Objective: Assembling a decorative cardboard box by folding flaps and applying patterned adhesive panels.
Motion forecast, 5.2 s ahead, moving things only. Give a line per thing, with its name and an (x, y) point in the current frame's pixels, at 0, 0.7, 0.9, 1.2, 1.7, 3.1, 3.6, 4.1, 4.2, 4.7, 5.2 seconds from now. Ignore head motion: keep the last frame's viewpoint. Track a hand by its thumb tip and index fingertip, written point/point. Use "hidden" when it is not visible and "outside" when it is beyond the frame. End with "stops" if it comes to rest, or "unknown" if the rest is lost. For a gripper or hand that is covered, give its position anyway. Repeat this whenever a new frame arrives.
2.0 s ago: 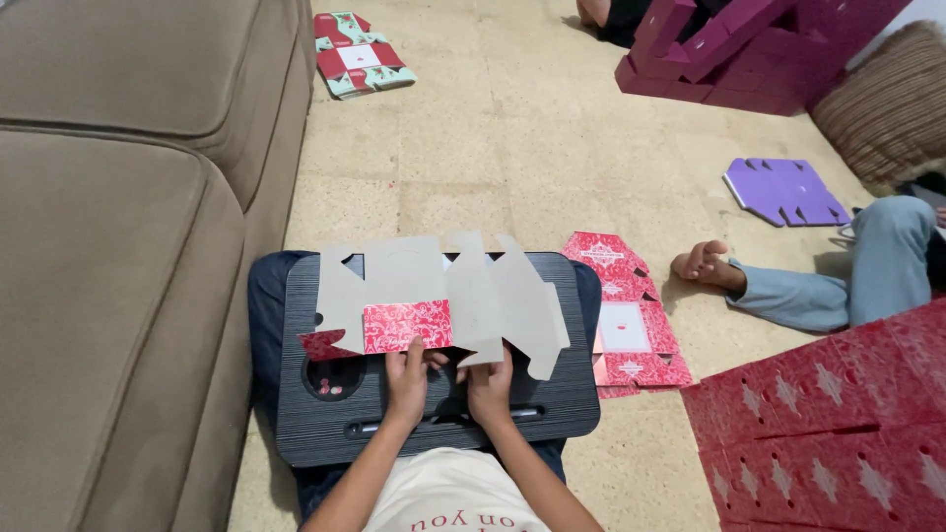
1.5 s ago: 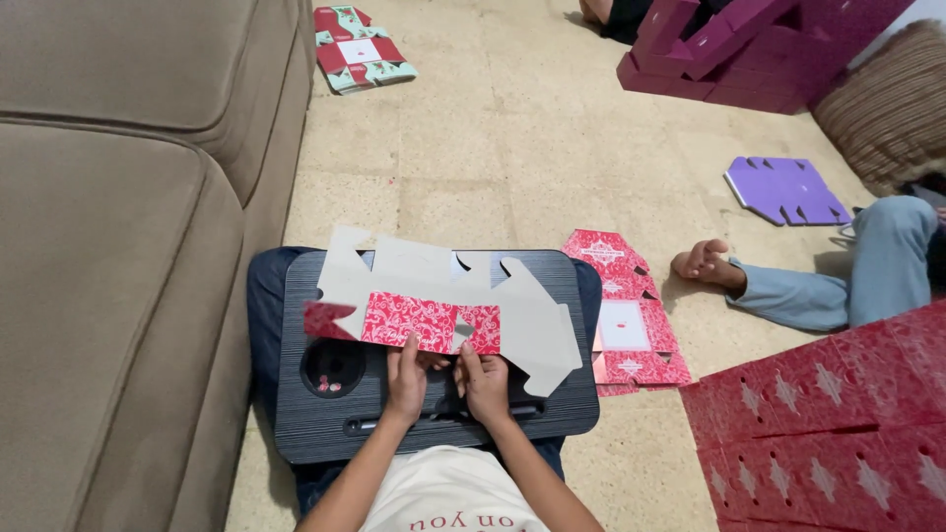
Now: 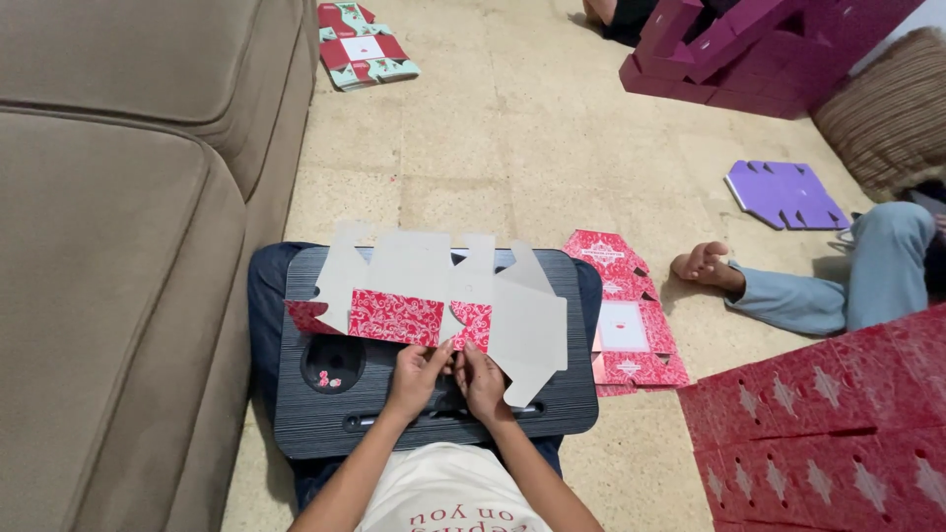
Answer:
left hand: (454, 344)/(452, 358) (454, 347)/(448, 356) (448, 343)/(446, 355) (442, 338)/(442, 351) (449, 342)/(450, 359) (454, 347)/(454, 360) (452, 350)/(452, 358) (438, 336)/(441, 325) (438, 342)/(443, 334) (409, 321)/(419, 312) (397, 319)/(414, 308)
right hand: (468, 339)/(456, 363) (471, 336)/(456, 362) (464, 340)/(455, 367) (469, 346)/(450, 359) (479, 340)/(468, 358) (543, 357)/(525, 376) (549, 376)/(535, 400) (478, 429)/(480, 437) (490, 417)/(486, 423) (505, 409)/(499, 427) (526, 386)/(541, 368)

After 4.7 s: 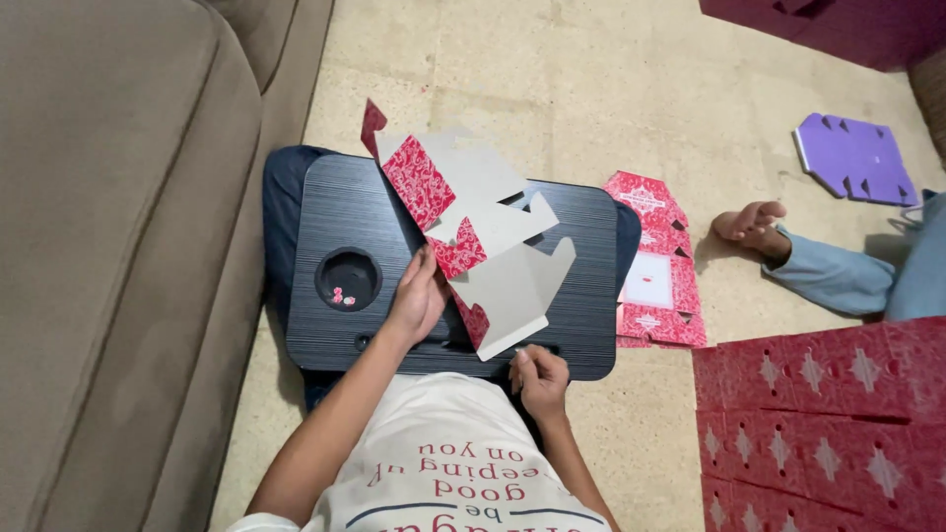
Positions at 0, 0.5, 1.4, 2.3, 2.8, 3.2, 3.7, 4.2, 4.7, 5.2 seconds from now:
red patterned cardboard box blank: (473, 229) (473, 223) (524, 230) (511, 228) (516, 227) (512, 226) (499, 221) (500, 217) (551, 290) (556, 287)
left hand: (432, 249)/(443, 240) (419, 245)/(438, 235) (491, 315)/(464, 240) (475, 276)/(466, 246) (480, 283)/(477, 304) (477, 277)/(474, 294) (455, 265)/(458, 293) (454, 265)/(451, 289) (451, 263)/(468, 266) (466, 274)/(475, 265)
right hand: (520, 351)/(512, 368) (545, 332)/(563, 315) (553, 308)/(547, 308) (475, 295)/(477, 311) (490, 283)/(483, 310) (510, 278)/(496, 298) (507, 287)/(498, 306) (490, 302)/(480, 311) (495, 305)/(490, 328) (495, 290)/(491, 325)

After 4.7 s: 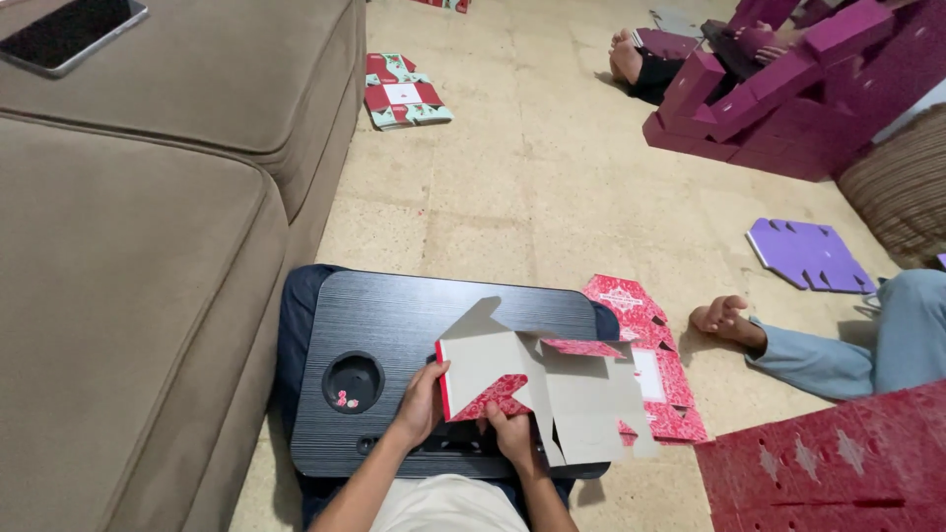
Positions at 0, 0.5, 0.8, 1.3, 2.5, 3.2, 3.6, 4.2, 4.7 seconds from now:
red patterned cardboard box blank: (540, 384) (543, 380) (536, 372) (532, 368) (521, 358) (516, 354) (508, 354) stops
left hand: (446, 363)/(462, 364) (460, 371)/(468, 363) (455, 374)/(464, 405) (444, 364)/(452, 400) (454, 371)/(461, 401) (465, 373)/(469, 395) (450, 365)/(464, 390) (412, 365)/(461, 388) (455, 368)/(459, 390)
right hand: (489, 402)/(486, 425) (487, 386)/(486, 421) (476, 376)/(471, 405) (479, 373)/(477, 413) (492, 371)/(486, 400) (494, 369)/(478, 397) (475, 374)/(471, 411) (470, 377)/(464, 404) (474, 375)/(472, 417)

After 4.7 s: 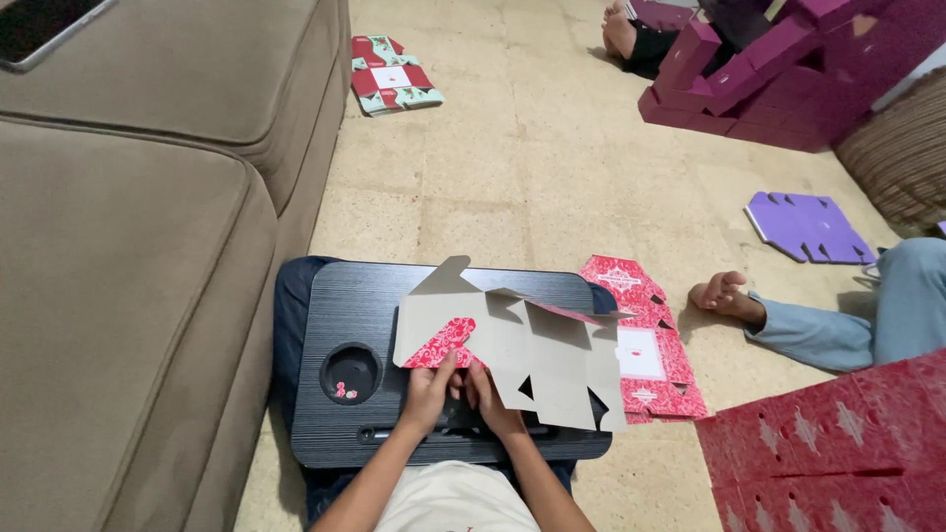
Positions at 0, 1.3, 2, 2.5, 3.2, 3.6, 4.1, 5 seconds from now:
red patterned cardboard box blank: (507, 343) (486, 341) (479, 335) (473, 333) (473, 329) (468, 328) (465, 326) (455, 324)
left hand: (453, 355)/(459, 377) (454, 363)/(452, 383) (455, 359)/(458, 381) (448, 351)/(451, 380) (479, 375)/(471, 398) (468, 373)/(467, 390) (460, 365)/(460, 379) (467, 362)/(464, 390)
right hand: (472, 362)/(473, 403) (476, 363)/(467, 384) (481, 358)/(469, 386) (474, 366)/(461, 379) (485, 357)/(476, 386) stops

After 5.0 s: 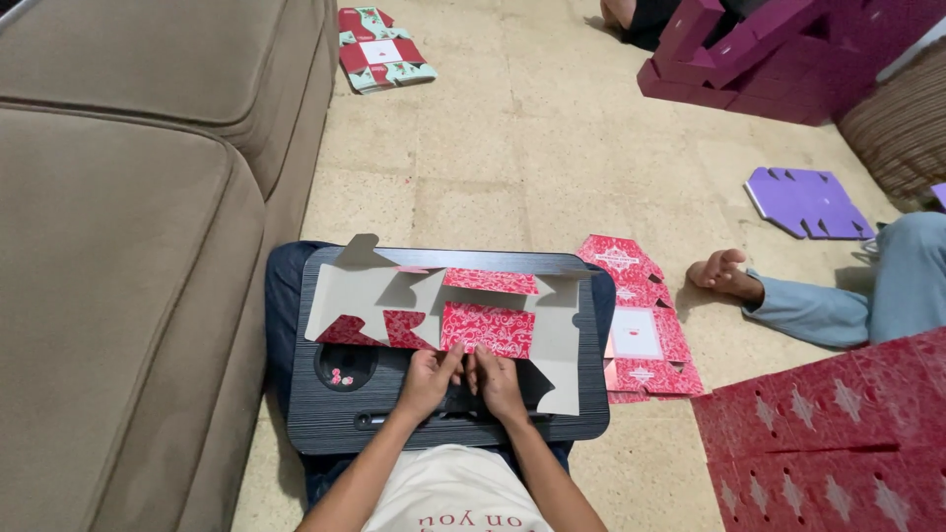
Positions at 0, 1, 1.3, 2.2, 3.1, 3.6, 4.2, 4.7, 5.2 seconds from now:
red patterned cardboard box blank: (451, 307) (433, 304) (433, 303) (428, 305) (430, 306) (431, 304) (441, 301) (462, 323) (463, 316)
left hand: (464, 346)/(461, 374) (449, 337)/(457, 364) (455, 339)/(459, 363) (459, 341)/(458, 365) (460, 347)/(460, 369) (460, 345)/(461, 370) (444, 351)/(454, 360) (443, 356)/(439, 354) (493, 336)/(497, 334)
right hand: (480, 344)/(466, 372) (471, 344)/(461, 369) (479, 340)/(464, 367) (513, 360)/(496, 371) (534, 352)/(513, 373) (541, 355)/(518, 373) (561, 347)/(542, 362) (601, 358)/(608, 348) (580, 350)/(580, 345)

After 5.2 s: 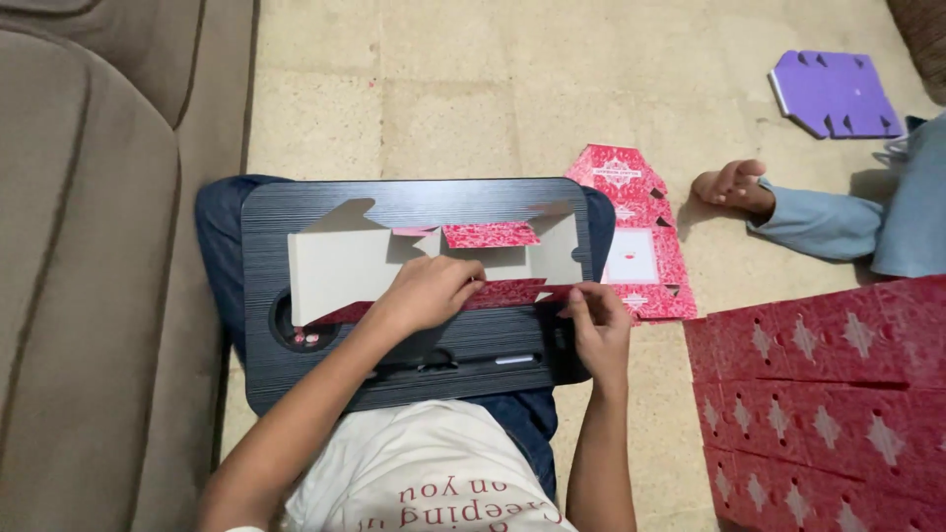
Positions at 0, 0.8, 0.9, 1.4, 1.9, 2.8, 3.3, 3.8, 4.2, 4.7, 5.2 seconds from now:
red patterned cardboard box blank: (440, 259) (463, 288) (464, 288) (466, 293) (464, 297) (450, 211) (438, 254) (426, 275) (419, 270) (425, 265) (427, 265)
left hand: (475, 284)/(480, 279) (462, 256)/(484, 248) (468, 255)/(490, 258) (477, 250)/(491, 256) (476, 252)/(494, 247) (480, 271)/(499, 238) (478, 285)/(459, 236) (468, 284)/(454, 253) (461, 293)/(458, 272) (480, 290)/(460, 263) (496, 277)/(488, 249)
right hand: (576, 293)/(575, 286) (533, 265)/(560, 226) (534, 259)/(558, 221) (543, 245)/(575, 209) (513, 272)/(521, 234) (581, 270)/(578, 280) (522, 301)/(537, 291) (528, 311)/(524, 329) (544, 304)/(551, 325) (513, 293)/(517, 320) (493, 286)/(495, 316)

